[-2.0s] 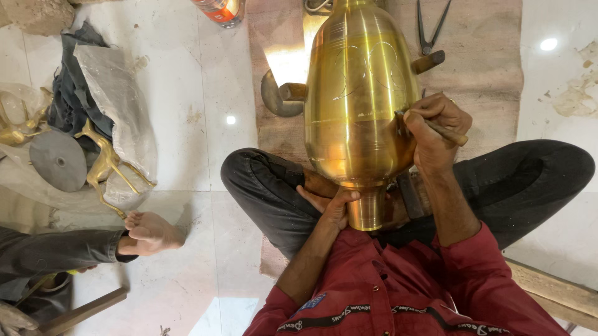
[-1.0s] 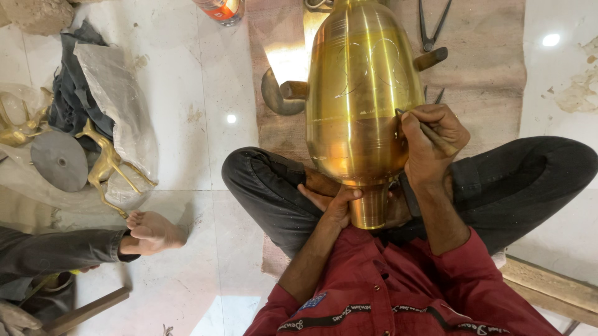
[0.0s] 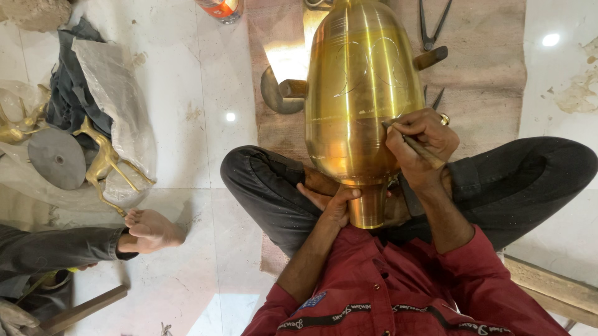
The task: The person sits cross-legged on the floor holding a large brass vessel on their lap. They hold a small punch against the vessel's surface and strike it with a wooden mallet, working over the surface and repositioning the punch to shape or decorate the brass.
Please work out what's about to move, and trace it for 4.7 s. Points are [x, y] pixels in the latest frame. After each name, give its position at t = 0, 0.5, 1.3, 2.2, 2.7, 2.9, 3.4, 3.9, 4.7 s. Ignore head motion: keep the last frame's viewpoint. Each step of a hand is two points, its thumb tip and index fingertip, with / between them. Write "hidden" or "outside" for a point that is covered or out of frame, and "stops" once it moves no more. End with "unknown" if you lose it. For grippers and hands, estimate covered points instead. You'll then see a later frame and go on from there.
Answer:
small metal punch: [415, 146] [438, 135] [448, 99] [403, 83] [403, 85] [405, 86] [409, 85] [415, 82] [419, 98]
left hand: [360, 191]/[381, 175] [362, 188]/[378, 170] [363, 188]/[365, 163] [362, 185]/[374, 167] [362, 186]/[373, 166] [361, 187]/[374, 166] [362, 189]/[383, 172] [363, 189]/[382, 172] [358, 188]/[372, 168]
right hand: [391, 127]/[398, 132] [410, 116]/[413, 123] [425, 86]/[434, 88] [376, 84]/[380, 83] [377, 90]/[381, 87] [379, 96]/[380, 90] [384, 103]/[385, 97] [394, 106]/[394, 96] [391, 103]/[394, 99]

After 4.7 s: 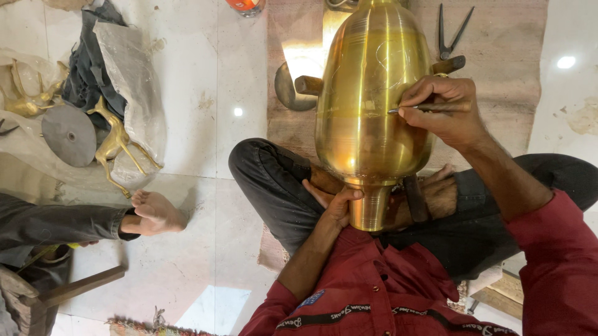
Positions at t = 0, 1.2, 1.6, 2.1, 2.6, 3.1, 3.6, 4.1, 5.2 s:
small metal punch: [430, 108] [441, 108] [447, 97] [445, 124] [447, 116] [443, 117] [442, 120] [442, 125] [441, 136]
left hand: [361, 192]/[376, 174] [354, 195]/[379, 181] [353, 192]/[380, 180] [349, 191]/[383, 178] [349, 186]/[379, 179] [347, 188]/[378, 181] [347, 190]/[379, 184] stops
right hand: [401, 111]/[405, 107] [412, 127]/[417, 123] [414, 112]/[419, 107] [428, 106]/[434, 111] [426, 99]/[431, 102] [421, 99]/[426, 100] [419, 102]/[425, 104] [420, 106]/[426, 113] [415, 118]/[423, 126]

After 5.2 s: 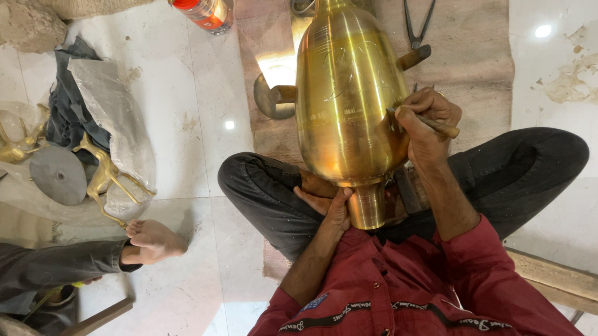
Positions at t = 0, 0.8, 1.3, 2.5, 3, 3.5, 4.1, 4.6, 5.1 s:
large brass vase: [353, 101] [355, 101] [355, 101] [355, 104] [356, 113] [357, 115] [349, 88] [348, 101] [351, 95]
small metal punch: [427, 122] [420, 129] [421, 133] [438, 139] [431, 148] [427, 125] hidden hidden [419, 75]
left hand: [349, 189]/[376, 176] [349, 189]/[378, 176] [350, 189]/[378, 177] [354, 194]/[377, 179] [378, 202]/[356, 181] [298, 153]/[314, 144] [284, 130]/[305, 117] [286, 135]/[306, 122] [296, 95]/[291, 92]
right hand: [400, 108]/[409, 115] [399, 112]/[403, 116] [397, 116]/[404, 123] [409, 123]/[413, 127] [411, 130]/[415, 131] [418, 113]/[403, 116] [426, 89]/[405, 93] [420, 107]/[407, 115] [408, 64]/[411, 57]

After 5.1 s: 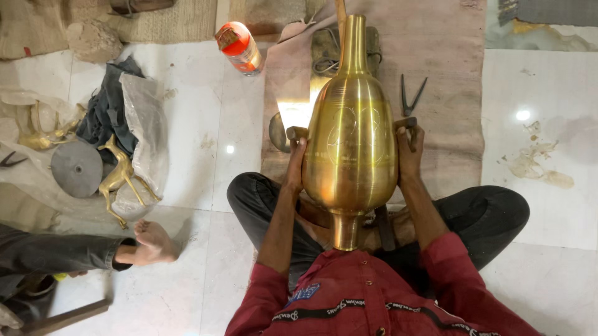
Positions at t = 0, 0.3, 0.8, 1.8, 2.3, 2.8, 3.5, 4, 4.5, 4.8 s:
large brass vase: [350, 143] [351, 143] [343, 154] [344, 152] [341, 156] stops
small metal punch: [412, 136] [417, 124] [412, 135] [427, 178] [435, 204] [323, 165] [285, 147] [271, 156] [265, 167] [265, 167]
wooden mallet stick: [384, 229] [384, 229] hidden hidden hidden hidden [429, 200] [413, 187] [406, 184] [400, 179]
wooden support stand with crossbar: [405, 123] [402, 120] [395, 139] [394, 149] stops
left hand: [301, 135]/[297, 130] [302, 125]/[311, 125] [289, 138]/[312, 139] [287, 153]/[302, 160] [306, 178]/[297, 167] [325, 165]/[328, 155] [290, 147]/[289, 137] [282, 160]/[270, 146] [270, 168]/[263, 160] [267, 166]/[263, 159]
right hand: [403, 126]/[407, 120] [396, 106]/[389, 114] [391, 120]/[384, 128] [412, 166]/[393, 164] [419, 186]/[417, 176] [403, 182]/[404, 179] [434, 211]/[428, 191] [399, 207]/[412, 187] [394, 199]/[401, 190] [384, 191]/[385, 177]

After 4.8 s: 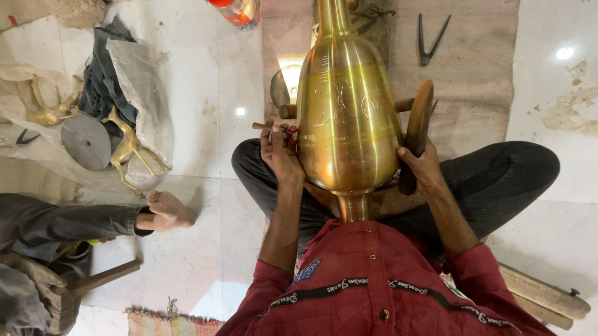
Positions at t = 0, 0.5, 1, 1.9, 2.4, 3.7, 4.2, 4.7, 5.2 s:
small metal punch: [274, 129] [266, 115] [340, 85] [350, 82] [356, 80] [367, 82] [369, 83] [374, 84] [376, 86]
wooden mallet stick: [416, 135] [426, 135] [438, 95] [410, 74] [400, 47] [413, 54] [422, 60] [436, 64] [451, 62]
left hand: [276, 128]/[272, 121] [279, 118]/[269, 106] [351, 99]/[349, 85] [359, 95]/[348, 70] [359, 98]/[354, 71] [367, 98]/[368, 73] [369, 99]/[369, 70] [370, 100]/[375, 74] [372, 102]/[377, 74]
right hand: [399, 148]/[401, 133] [414, 143]/[418, 138] [435, 138]/[448, 93] [444, 90]/[431, 68] [450, 67]/[429, 37] [467, 74]/[444, 47] [466, 81]/[448, 52] [467, 85]/[459, 52] [457, 90]/[468, 48]

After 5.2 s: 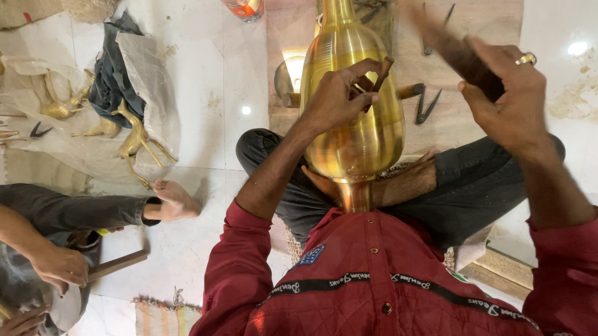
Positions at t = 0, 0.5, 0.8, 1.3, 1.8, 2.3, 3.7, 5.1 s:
small metal punch: [379, 79] [383, 81] [388, 81] [393, 84] [393, 88] [395, 89] [401, 99] [400, 104]
wooden mallet stick: [455, 54] [475, 47] [456, 72] [446, 76] [503, 61] [449, 84] [451, 100] [447, 106]
left hand: [375, 95]/[381, 68] [379, 95]/[385, 68] [381, 96]/[393, 71] [383, 100]/[395, 72] [385, 103]/[400, 73] [384, 105]/[399, 78] [388, 114]/[408, 90] [387, 119]/[407, 93]
right hand: [462, 82]/[472, 39] [474, 84]/[492, 36] [470, 96]/[464, 60] [470, 103]/[469, 72] [480, 102]/[509, 66] [476, 118]/[476, 81] [469, 135]/[473, 98] [466, 141]/[473, 109]

